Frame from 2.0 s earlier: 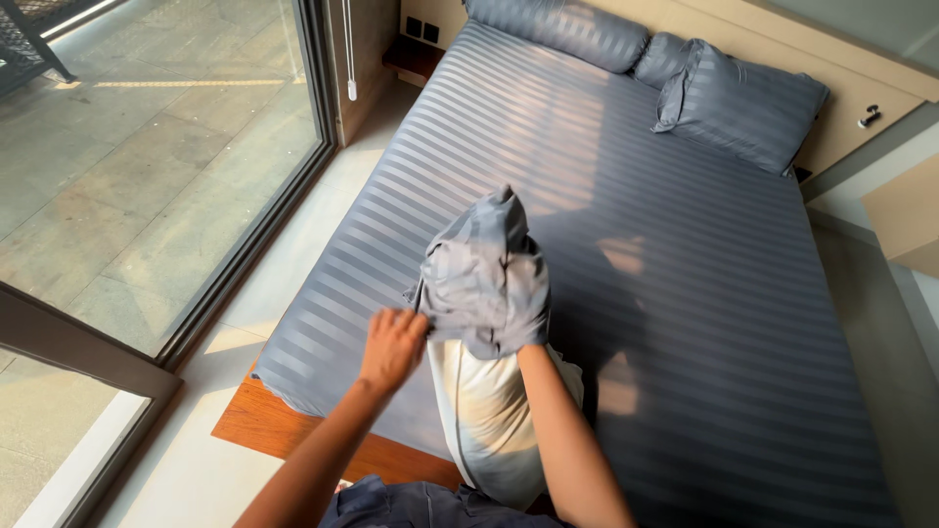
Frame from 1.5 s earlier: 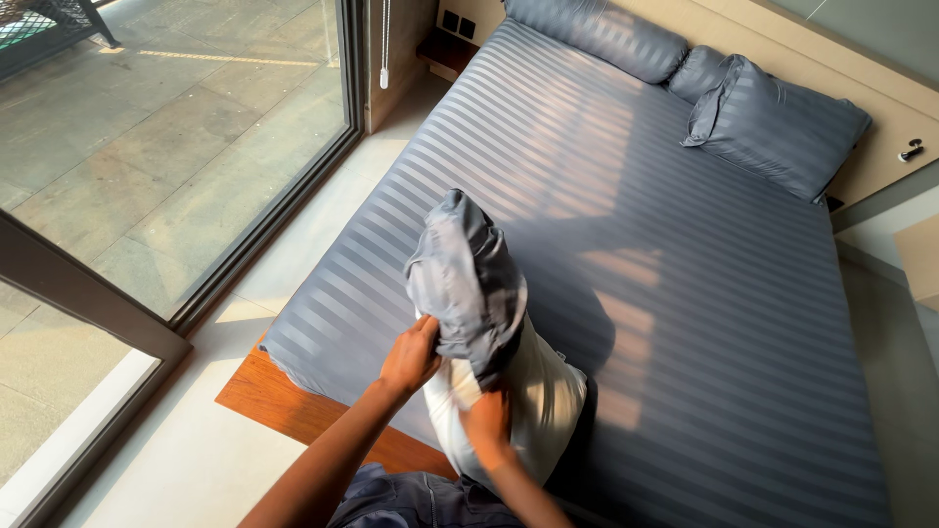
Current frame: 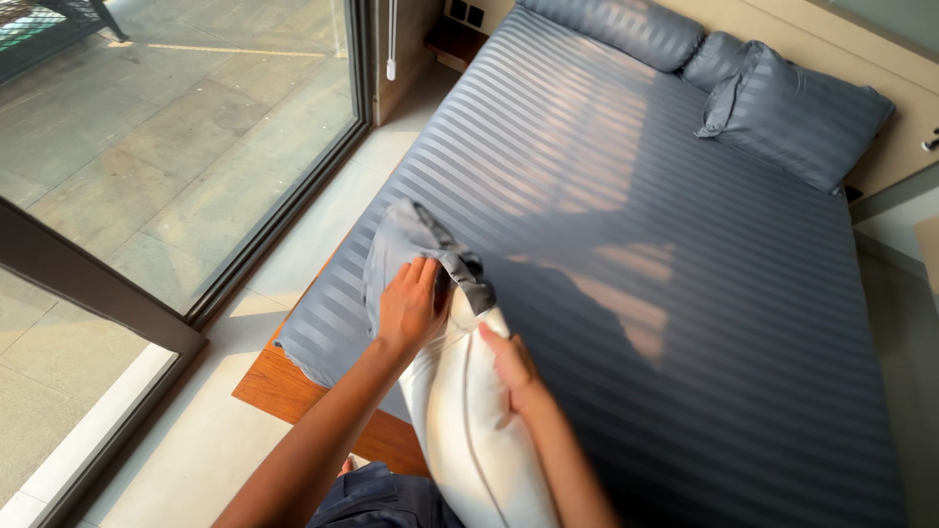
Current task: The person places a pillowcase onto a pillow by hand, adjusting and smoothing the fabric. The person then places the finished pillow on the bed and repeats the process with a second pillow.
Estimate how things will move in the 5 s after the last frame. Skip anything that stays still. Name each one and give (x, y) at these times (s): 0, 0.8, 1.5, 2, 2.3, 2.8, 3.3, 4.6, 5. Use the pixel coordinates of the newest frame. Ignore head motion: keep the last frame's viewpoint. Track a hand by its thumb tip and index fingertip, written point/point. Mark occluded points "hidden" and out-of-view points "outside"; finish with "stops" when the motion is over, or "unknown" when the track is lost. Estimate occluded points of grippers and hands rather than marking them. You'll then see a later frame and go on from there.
gray striped pillowcase: (414, 252) (406, 305) (410, 319) (407, 319) (408, 304) (399, 291) (424, 297) (455, 300) (476, 282)
white pillow: (472, 425) (497, 460) (496, 465) (502, 450) (506, 439) (531, 426) (472, 449) (498, 440) (473, 427)
left hand: (444, 290)/(440, 266) (484, 351)/(473, 323) (513, 389)/(495, 374) (452, 402)/(454, 375) (457, 375)/(451, 358) (479, 282)/(481, 273) (436, 365)/(440, 353) (479, 370)/(469, 359) (487, 359)/(489, 356)
right hand: (485, 323)/(482, 342) (471, 366)/(481, 379) (470, 372)/(485, 378) (466, 381)/(467, 381) (519, 384)/(523, 365) (520, 302)/(525, 329) (479, 339)/(478, 354) (553, 323)/(549, 319) (526, 342)/(526, 331)

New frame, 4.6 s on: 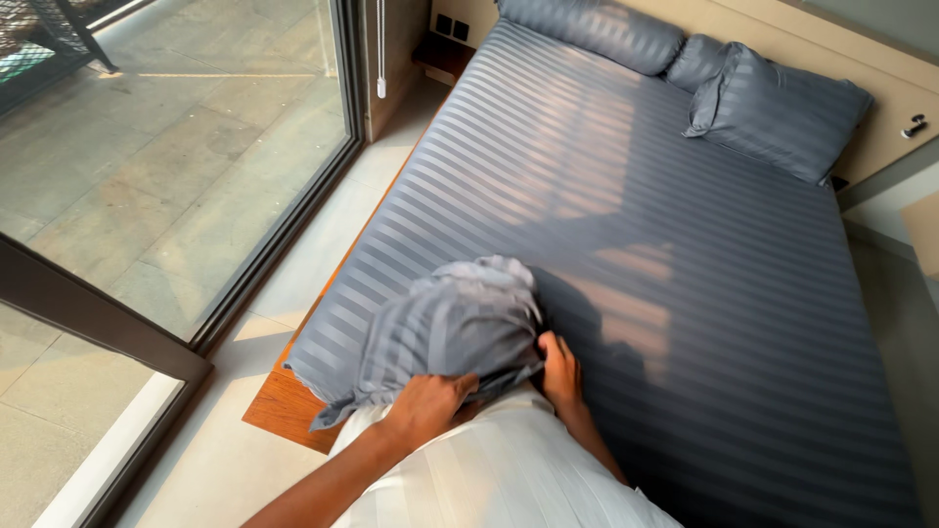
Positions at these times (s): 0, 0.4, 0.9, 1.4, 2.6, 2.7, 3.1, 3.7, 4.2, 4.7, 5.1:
gray striped pillowcase: (448, 331) (468, 313) (515, 292) (509, 293) (510, 264) (509, 274) (506, 307) (535, 261) (462, 311) (452, 317) (451, 284)
white pillow: (499, 472) (474, 462) (459, 442) (465, 428) (447, 435) (431, 439) (412, 450) (435, 411) (409, 453) (403, 452) (433, 434)
left hand: (477, 405)/(466, 394) (485, 395)/(486, 390) (503, 366)/(492, 365) (475, 320)/(471, 328) (451, 365)/(465, 347) (437, 353)/(451, 329) (447, 383)/(444, 371) (444, 331)/(438, 315) (406, 392)/(398, 372) (395, 375)/(397, 371) (380, 363)/(376, 365)
right hand: (544, 346)/(541, 342) (520, 368)/(519, 357) (513, 347)/(500, 339) (534, 364)/(538, 359) (502, 322)/(498, 312) (486, 335)/(482, 325) (497, 389)/(505, 373) (535, 298)/(527, 282) (452, 399)/(459, 398) (479, 422)/(479, 408) (500, 345)/(496, 338)

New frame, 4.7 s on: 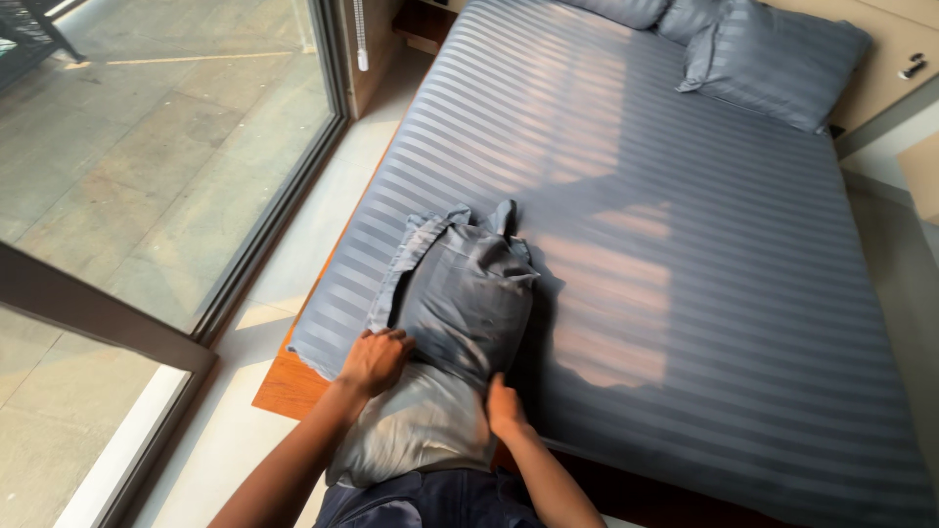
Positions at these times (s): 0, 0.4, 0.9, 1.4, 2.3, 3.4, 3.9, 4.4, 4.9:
gray striped pillowcase: (458, 293) (454, 260) (429, 294) (426, 257) (444, 286) (518, 297) (534, 320) (518, 299) (487, 288)
white pillow: (418, 428) (446, 409) (433, 423) (440, 408) (454, 432) (478, 444) (482, 457) (441, 444) (422, 400)
left hand: (404, 354)/(406, 350) (388, 343)/(385, 346) (401, 399)/(392, 383) (395, 305)/(385, 297) (462, 336)/(457, 321) (537, 314)/(536, 303) (547, 343)/(542, 334) (477, 403)/(468, 358) (401, 338)/(386, 328)
right hand: (492, 395)/(491, 381) (507, 318)/(503, 310) (505, 387)/(522, 387) (492, 335)/(512, 359) (506, 320)/(521, 313) (513, 353)/(523, 348) (522, 400)/(543, 400) (483, 376)/(484, 349) (503, 340)/(510, 316)

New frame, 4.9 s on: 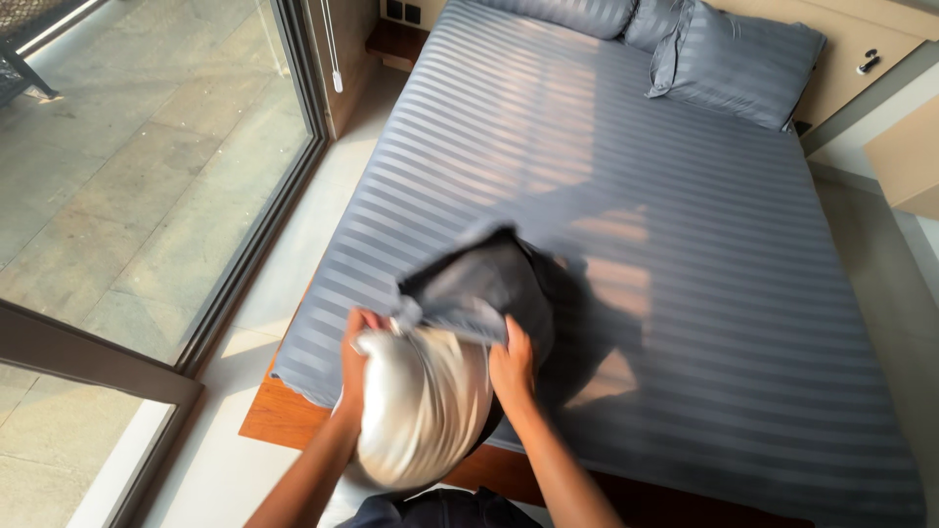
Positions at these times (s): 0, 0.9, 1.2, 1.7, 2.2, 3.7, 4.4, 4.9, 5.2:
gray striped pillowcase: (484, 290) (358, 322) (364, 333) (361, 360) (377, 436) outside (384, 458) (398, 481) (386, 460)
white pillow: (425, 403) (370, 475) (370, 478) (380, 506) outside (412, 459) (438, 379) (416, 382) (414, 367)
left hand: (401, 343)/(387, 334) (330, 422)/(328, 412) (302, 444)/(296, 440) (265, 507)/(270, 506) outside (361, 425)/(372, 417) (320, 345)/(328, 339) (316, 366)/(328, 365) (319, 345)/(330, 344)
right hand: (503, 341)/(509, 318) (414, 396)/(405, 390) (472, 421)/(467, 405) (470, 403)/(475, 399) outside (531, 479)/(511, 470) (540, 415)/(537, 410) (524, 406)/(519, 403) (509, 397)/(507, 397)

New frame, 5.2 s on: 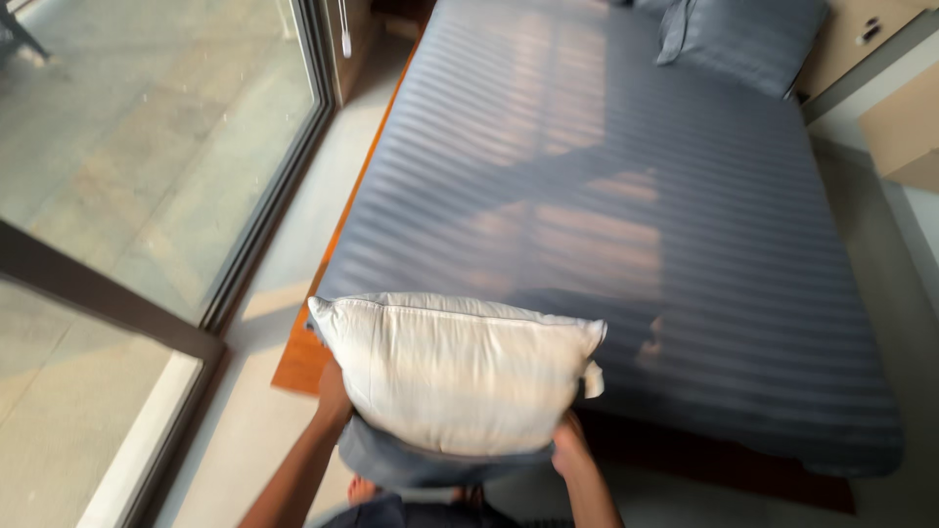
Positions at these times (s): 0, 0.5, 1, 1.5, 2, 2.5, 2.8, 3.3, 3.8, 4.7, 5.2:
gray striped pillowcase: (433, 465) (462, 305) (435, 476) (422, 375) (415, 374) (418, 403) (427, 399) (420, 412) (422, 369) (410, 492) (425, 459)
white pillow: (458, 373) (447, 390) (443, 397) (422, 460) (414, 455) (416, 473) (429, 470) (408, 473) (422, 427) (427, 405) (451, 387)
left hand: (367, 350)/(376, 348) (351, 353)/(360, 352) (350, 349)/(358, 350) (383, 393)/(382, 395) (355, 356)/(355, 361) (343, 425)/(345, 417) (361, 419)/(368, 403) (330, 406)/(336, 388) (359, 394)/(369, 394) (345, 376)/(363, 372) (327, 375)/(340, 375)
right hand: (550, 404)/(544, 403) (540, 403)/(536, 402) (557, 399)/(554, 403) (484, 421)/(484, 420) (486, 381)/(493, 388) (484, 410)/(496, 417) (498, 407)/(506, 411) (487, 447)/(501, 420) (515, 423)/(513, 421) (510, 422)/(497, 417) (546, 399)/(537, 392)

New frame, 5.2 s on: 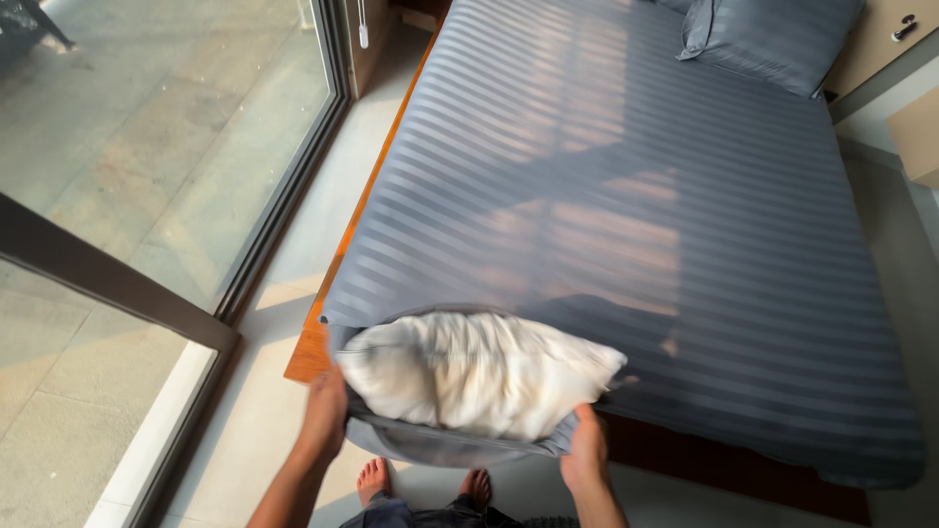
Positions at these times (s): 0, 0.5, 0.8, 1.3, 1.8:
gray striped pillowcase: (448, 444) (448, 437) (443, 455) (446, 460) (415, 347)
white pillow: (472, 374) (452, 382) (442, 392) (442, 391) (445, 420)
left hand: (350, 361)/(362, 361) (348, 337)/(340, 305) (359, 327)/(350, 318) (342, 315)/(326, 309) (443, 339)/(463, 342)
right hand: (569, 387)/(559, 379) (551, 382)/(571, 368) (527, 372)/(531, 363) (551, 367)/(560, 361) (521, 364)/(535, 382)

